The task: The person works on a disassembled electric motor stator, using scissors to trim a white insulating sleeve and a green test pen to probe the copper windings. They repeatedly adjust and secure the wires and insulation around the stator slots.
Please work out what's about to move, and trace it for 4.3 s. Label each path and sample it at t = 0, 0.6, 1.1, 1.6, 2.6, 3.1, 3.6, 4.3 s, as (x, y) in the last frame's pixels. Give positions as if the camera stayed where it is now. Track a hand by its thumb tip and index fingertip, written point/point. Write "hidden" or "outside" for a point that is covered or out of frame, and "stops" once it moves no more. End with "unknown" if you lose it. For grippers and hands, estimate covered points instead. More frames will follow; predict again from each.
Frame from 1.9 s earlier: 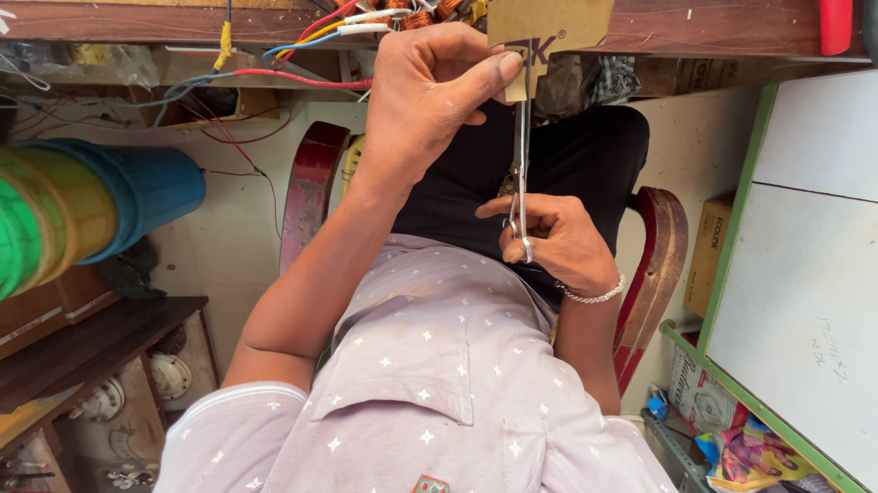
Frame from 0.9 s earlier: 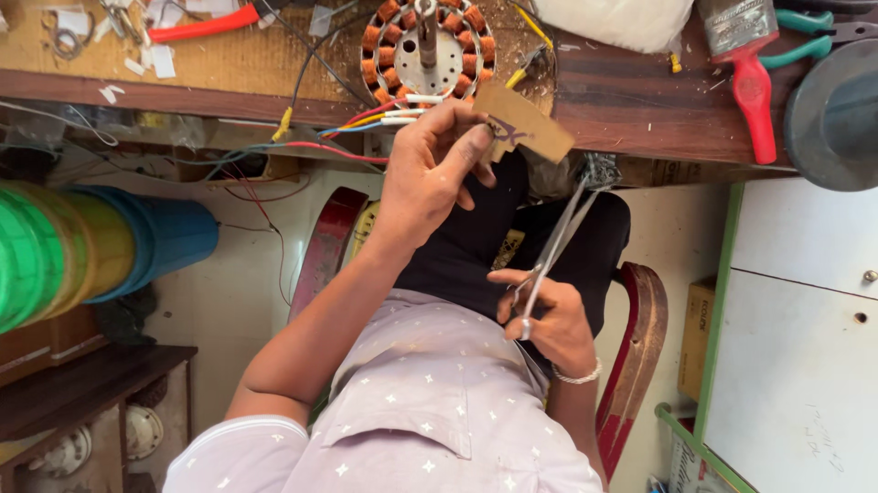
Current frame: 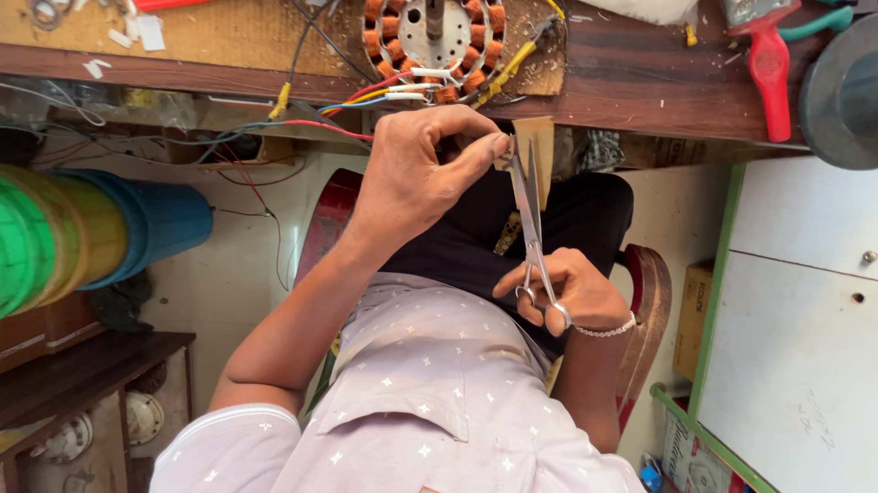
steel scissors: (530, 230) (557, 175) (553, 146) (548, 144) (624, 63) (617, 49) stops
brown printed cardboard piece: (534, 159) (584, 98) (575, 65) (567, 66) (586, 63) stops
small cardboard strip: hidden hidden hidden hidden (454, 191) (490, 192) hidden hidden
left hand: (500, 142)/(499, 139) (571, 63)/(554, 74) (556, 36)/(544, 46) (543, 32)/(536, 32) (438, 194)/(443, 188) (477, 195)/(477, 197) (357, 121)/(316, 51) (380, 80)/(394, 50)
right hand: (559, 326)/(504, 293) (537, 268)/(523, 243) (534, 238)/(523, 223) (524, 233)/(519, 217) (666, 105)/(677, 76) (496, 202)/(496, 187) (466, 45)/(461, 33) (424, 68)/outside

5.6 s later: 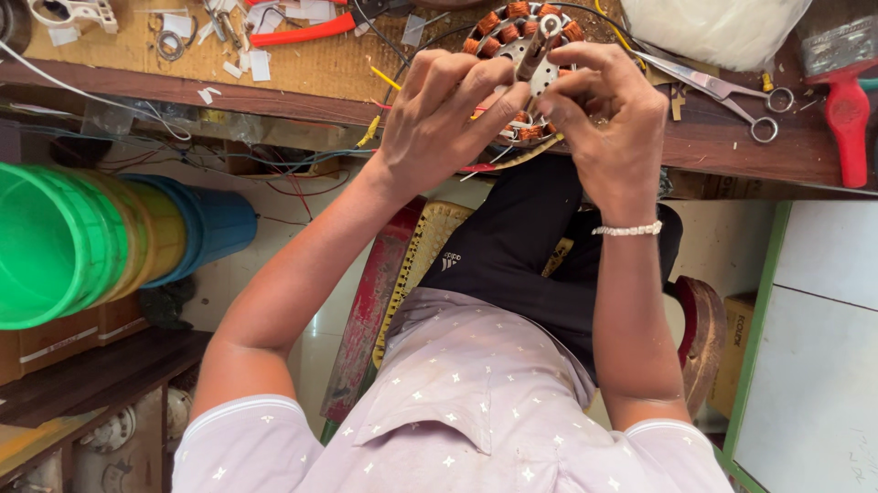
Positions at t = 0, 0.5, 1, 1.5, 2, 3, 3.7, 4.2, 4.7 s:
coloured lead wires with white sleeves: (510, 120) (510, 120) (508, 115) (505, 113) (511, 119) (520, 111) (514, 118) (500, 122) (479, 132)
left hand: (499, 101)/(519, 75) (493, 106)/(512, 80) (509, 126)/(506, 97) (511, 126)/(501, 97) (497, 119)/(508, 101) (496, 120)/(508, 104) (494, 122)/(505, 106) (488, 126)/(498, 103) (491, 119)/(494, 103)
right hand: (540, 91)/(559, 55) (531, 96)/(560, 15) (530, 136)/(559, 85) (525, 110)/(530, 95) (537, 110)/(538, 91) (534, 122)/(542, 100) (519, 126)/(536, 103) (509, 135)/(520, 124) (497, 141)/(509, 134)

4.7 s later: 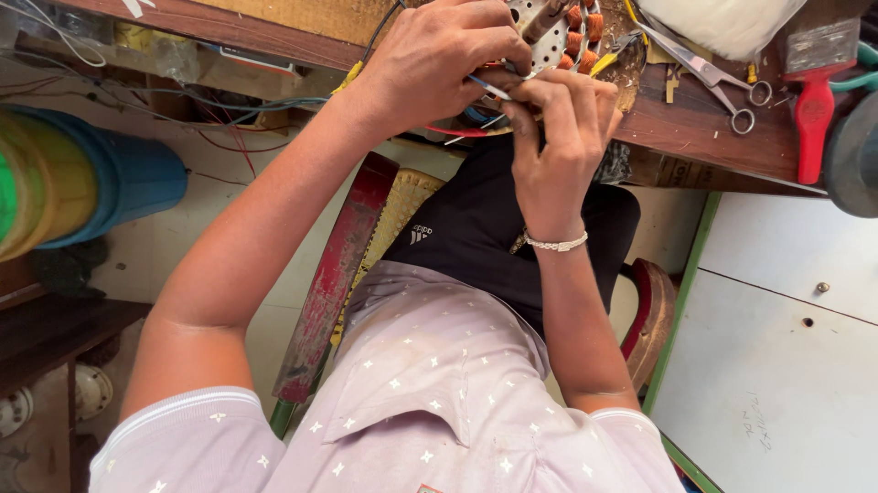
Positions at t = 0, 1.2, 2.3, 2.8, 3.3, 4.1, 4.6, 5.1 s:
coloured lead wires with white sleeves: (501, 88) (523, 75) (529, 82) (544, 61) (534, 57) (528, 31) (504, 55) (510, 48)
left hand: (501, 77)/(509, 59) (508, 79)/(504, 60) (493, 76)/(508, 63) (519, 76)/(524, 59) (521, 72)/(520, 52) (510, 45)/(505, 19) (489, 26)/(471, 26) (503, 29)/(475, 34)
right hand: (508, 102)/(525, 95) (525, 87)/(544, 63) (601, 74)/(617, 56) (590, 15)/outside (540, 71)/(553, 42) (547, 38)/(555, 3) (530, 57)/(533, 34) (526, 69)/(530, 40)

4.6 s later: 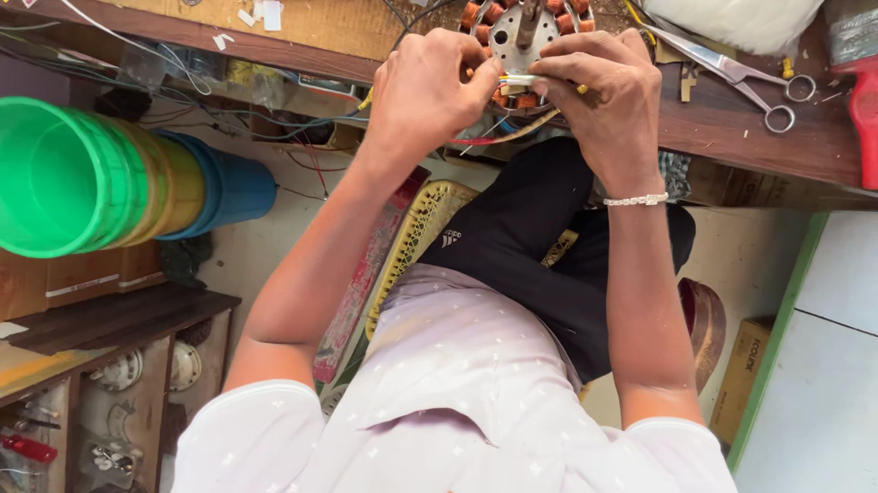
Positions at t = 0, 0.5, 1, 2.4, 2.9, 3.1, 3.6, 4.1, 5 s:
left hand: (497, 58)/(485, 59) (511, 60)/(489, 65) (498, 70)/(498, 67) (498, 74)/(491, 75) (507, 75)/(489, 78) (508, 74)/(498, 71) (505, 71)/(489, 77) (493, 87)/(489, 77) (509, 73)/(511, 75)
right hand: (538, 83)/(538, 63) (536, 94)/(536, 68) (526, 100)/(533, 61) (534, 85)/(545, 69) (528, 89)/(539, 71) (526, 88)/(542, 69) (557, 76)/(553, 63) (567, 78)/(555, 73) (520, 110)/(527, 83)

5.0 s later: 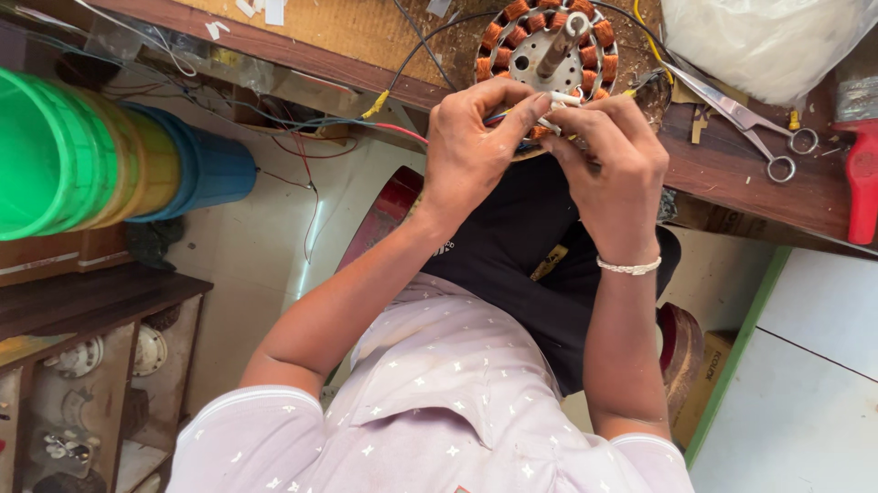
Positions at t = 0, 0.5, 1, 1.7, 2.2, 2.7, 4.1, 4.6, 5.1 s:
small cardboard strip: hidden hidden (548, 114) (556, 108) (563, 99) (561, 98) hidden hidden hidden
coloured lead wires with white sleeves: (551, 110) (550, 97) (547, 97) (554, 95) (567, 84) (563, 88) (583, 99) (589, 110) (592, 104)
white binding string: hidden hidden hidden hidden hidden hidden hidden (693, 66) (651, 47)
left hand: (541, 99)/(540, 99) (534, 111)/(544, 28) (535, 108)/(542, 37) (548, 109)/(560, 41) (557, 109)/(567, 35) (552, 109)/(566, 41) (545, 126)/(587, 117) (541, 132)/(589, 126) (560, 147)/(591, 122)
right hand: (545, 135)/(557, 110) (563, 115)/(569, 103) (562, 109)/(579, 96) (569, 117)/(587, 111) (579, 98)/(617, 64) (574, 101)/(605, 75) unknown

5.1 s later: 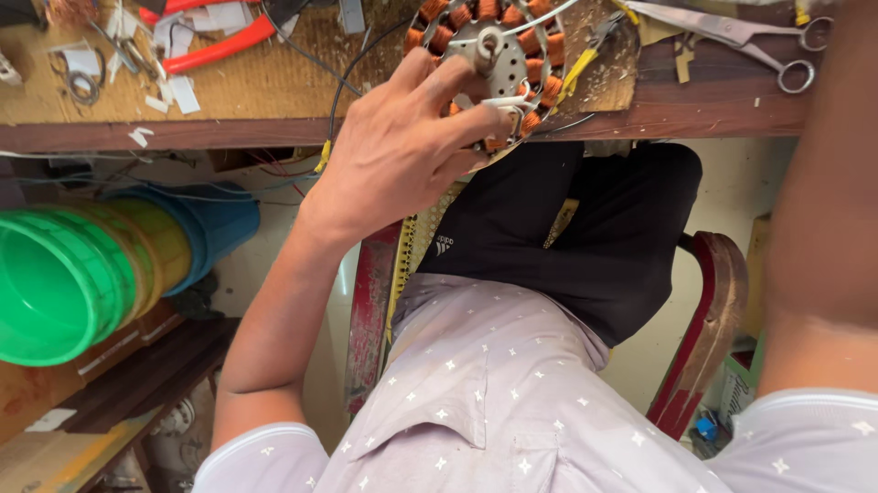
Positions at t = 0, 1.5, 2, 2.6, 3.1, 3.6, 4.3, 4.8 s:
coloured lead wires with white sleeves: (497, 103) (473, 108) (479, 106) hidden hidden hidden hidden hidden
green test pen screwdriver: hidden (542, 63) (557, 84) (564, 65) (580, 76) (616, 125) (636, 107) (630, 122)
white binding string: (546, 16) (619, 273) (637, 278) (654, 268) (633, 266) (602, 261) (612, 252) (620, 253)
left hand: (480, 154)/(500, 124) (481, 148)/(470, 126) (491, 147)/(476, 122) (503, 129)/(487, 104) (502, 116)/(493, 76) (498, 109)/(495, 69) stops
right hand: (643, 34)/(670, 3) (492, 105)/(529, 80) (510, 109)/(535, 88) (527, 99)/(544, 74) (522, 108)/(550, 76) (543, 122)/(582, 102) (553, 117)/(598, 83) (553, 129)/(591, 101)

